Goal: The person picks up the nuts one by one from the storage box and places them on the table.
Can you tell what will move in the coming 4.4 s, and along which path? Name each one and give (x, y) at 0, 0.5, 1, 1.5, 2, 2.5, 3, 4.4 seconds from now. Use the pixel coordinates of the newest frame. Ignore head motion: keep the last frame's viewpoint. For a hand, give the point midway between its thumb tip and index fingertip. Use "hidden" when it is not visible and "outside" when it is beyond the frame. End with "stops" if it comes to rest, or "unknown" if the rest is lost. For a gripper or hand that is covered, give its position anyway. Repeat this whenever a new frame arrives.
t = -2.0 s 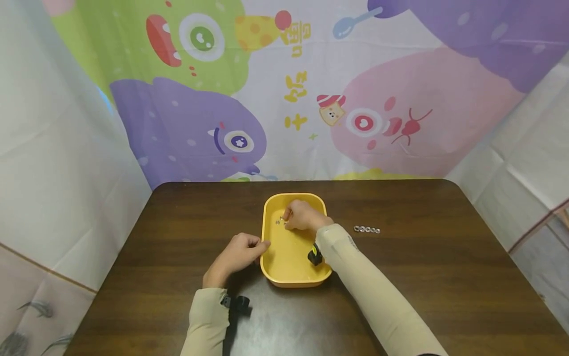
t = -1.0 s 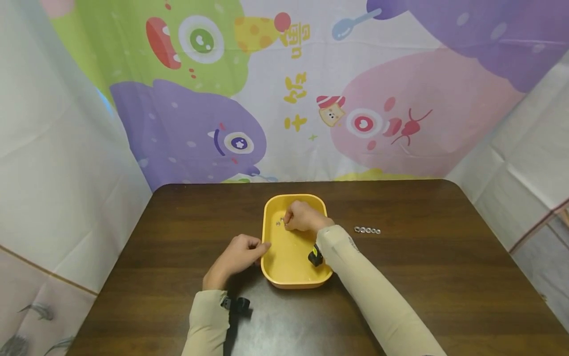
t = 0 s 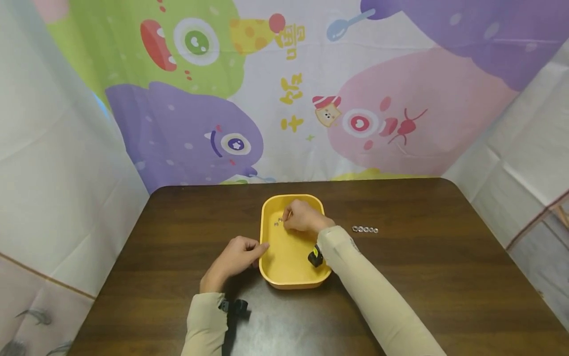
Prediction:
small silver hex nut: (284, 222) (284, 221) (284, 221) (284, 220) (288, 215) (298, 210) (306, 207) (326, 209)
right hand: (282, 223) (282, 222) (283, 220) (282, 218) (286, 214) (294, 208) (302, 207) (322, 209)

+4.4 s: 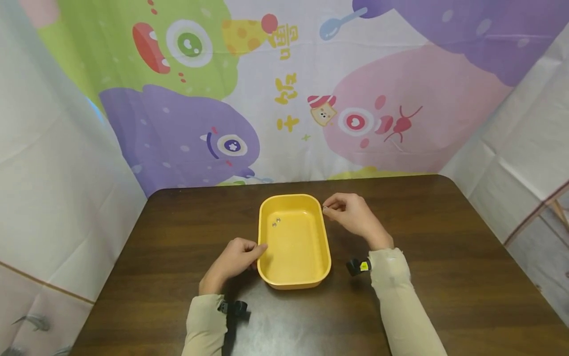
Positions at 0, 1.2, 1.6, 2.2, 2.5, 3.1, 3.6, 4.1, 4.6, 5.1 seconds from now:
small silver hex nut: (324, 209) (353, 217) (360, 220) (368, 222) (372, 224) (378, 228) stops
right hand: (319, 208) (348, 215) (354, 218) (361, 219) (366, 221) (371, 223) (370, 225) (369, 226) (369, 226) (372, 219)

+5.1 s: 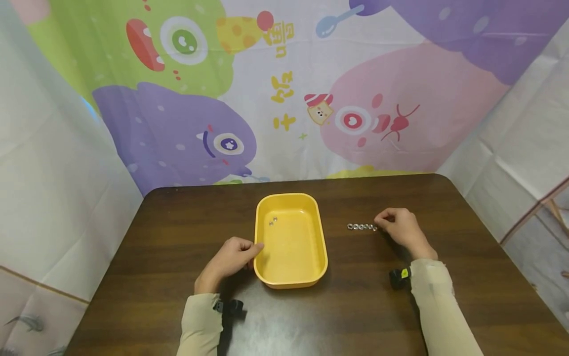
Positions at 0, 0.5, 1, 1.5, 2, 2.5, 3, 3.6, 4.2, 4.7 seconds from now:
right hand: (369, 218) (352, 202) (326, 186) (302, 184) (282, 192) (272, 203) (271, 210) (272, 216) (275, 216) (275, 206)

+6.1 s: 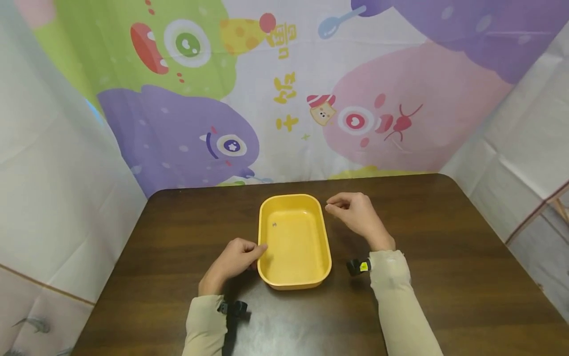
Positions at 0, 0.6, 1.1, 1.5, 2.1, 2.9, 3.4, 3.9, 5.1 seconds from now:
small silver hex nut: (326, 206) (342, 210) (357, 215) (364, 218) (379, 228) stops
right hand: (322, 205) (337, 208) (350, 212) (358, 215) (373, 226) (373, 228) (372, 227) (379, 225) (349, 204)

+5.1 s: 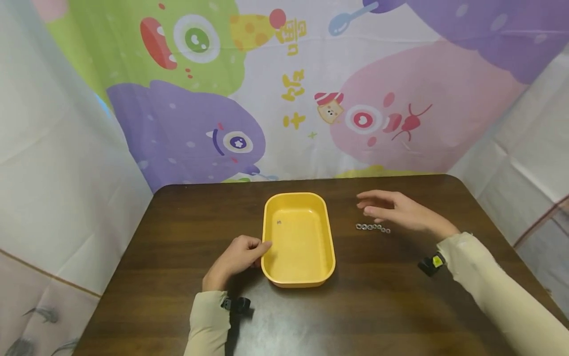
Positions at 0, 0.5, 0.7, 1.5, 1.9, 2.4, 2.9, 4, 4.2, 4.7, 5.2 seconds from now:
right hand: (355, 203) (320, 196) (311, 192) (283, 198) (276, 203) (272, 212) (273, 217) (276, 221) (276, 221) (277, 221) (284, 215)

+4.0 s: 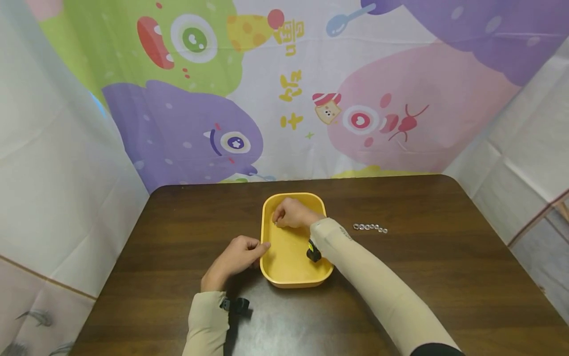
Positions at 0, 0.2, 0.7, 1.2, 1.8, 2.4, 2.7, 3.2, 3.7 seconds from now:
small silver hex nut: (275, 222) (274, 223) (276, 222) (284, 216) (321, 196) (375, 206) (392, 217) (390, 229) (388, 232)
right hand: (274, 221) (274, 221) (275, 221) (282, 216) (318, 197) (369, 206) (384, 216) (383, 226) (381, 229)

